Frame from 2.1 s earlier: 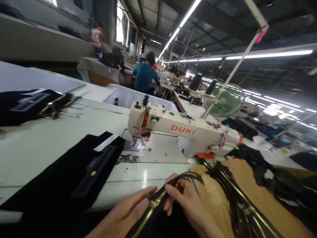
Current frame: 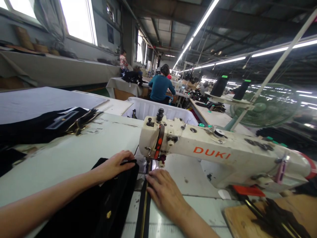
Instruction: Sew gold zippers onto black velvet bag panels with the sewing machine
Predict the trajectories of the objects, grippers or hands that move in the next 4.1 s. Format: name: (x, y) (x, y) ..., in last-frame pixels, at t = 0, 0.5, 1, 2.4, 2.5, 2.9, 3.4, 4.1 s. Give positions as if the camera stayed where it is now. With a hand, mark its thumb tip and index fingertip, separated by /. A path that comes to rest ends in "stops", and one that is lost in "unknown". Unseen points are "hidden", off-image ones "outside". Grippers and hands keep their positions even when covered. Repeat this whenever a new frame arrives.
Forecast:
black velvet bag panel: (94, 205) (120, 199) (106, 210) (105, 215) (106, 221) (109, 213) (115, 200) (118, 193)
gold zipper on black tape: (145, 205) (150, 201) (146, 207) (145, 209) (144, 214) (145, 208) (146, 196) (146, 194)
left hand: (137, 162)/(134, 163) (139, 208)/(148, 178) (139, 213)/(148, 179) (139, 224)/(147, 185) (140, 223)/(147, 186) (138, 224)/(149, 182) (138, 213)/(149, 174) (140, 201)/(150, 168)
right hand: (148, 188)/(144, 177) (150, 187)/(145, 179) (147, 188)/(145, 178) (144, 192)/(146, 179) (145, 192)/(146, 179) (145, 191)/(144, 179) (147, 183)/(145, 170) (151, 181)/(148, 167)

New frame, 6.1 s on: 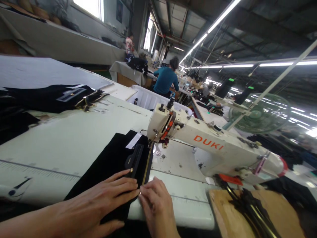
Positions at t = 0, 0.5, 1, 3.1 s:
black velvet bag panel: (109, 175) hidden hidden (128, 138)
gold zipper on black tape: (147, 169) (148, 160) (149, 153) (148, 145)

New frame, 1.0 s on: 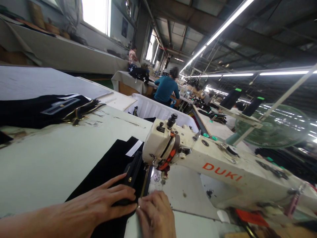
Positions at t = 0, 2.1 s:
gold zipper on black tape: (145, 180) (145, 168)

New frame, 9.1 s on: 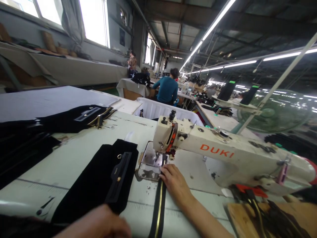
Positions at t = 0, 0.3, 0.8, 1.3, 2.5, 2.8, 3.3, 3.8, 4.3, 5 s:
black velvet bag panel: (99, 183) (100, 183) (129, 183) (127, 183) (122, 187) (122, 187) (126, 186) (129, 183) (123, 189) (124, 190)
gold zipper on black tape: (160, 202) (153, 193) (158, 184) (154, 184) (155, 190) (155, 189) (155, 188) (155, 186) (155, 192) (156, 184)
right hand: (160, 175)/(156, 170) (158, 177)/(154, 167) (158, 180)/(155, 168) (157, 178)/(155, 167) (156, 175)/(157, 163) (156, 176)/(156, 165) (156, 176)/(156, 164) (157, 173)/(156, 160) (160, 174)/(154, 166) (155, 218)/(147, 204)

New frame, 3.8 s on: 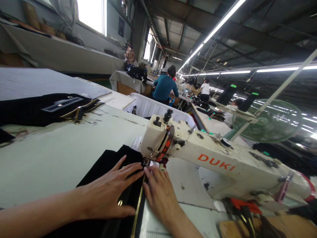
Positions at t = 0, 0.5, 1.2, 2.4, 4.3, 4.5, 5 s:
black velvet bag panel: (106, 195) (98, 204) (97, 207) (115, 171) (123, 158) stops
gold zipper on black tape: (139, 200) (138, 210) (141, 201) (144, 171) (146, 165) stops
left hand: (130, 211)/(146, 172) (134, 204)/(146, 172) outside (124, 201)/(141, 186) (131, 176)/(146, 172) (132, 178)/(146, 175) (133, 177)/(146, 175)
right hand: (144, 183)/(144, 167) (147, 186)/(141, 175) outside/(125, 229) (144, 183)/(138, 179) (161, 158)/(157, 158) (152, 177)/(148, 173) (153, 179)/(144, 168)

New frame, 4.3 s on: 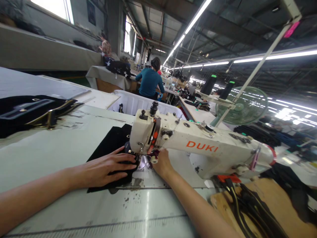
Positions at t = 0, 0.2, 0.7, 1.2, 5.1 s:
right hand: (153, 152)/(149, 152) (146, 171)/(142, 168) (148, 173)/(137, 164) (148, 168)/(138, 160) (237, 230)/(235, 233)

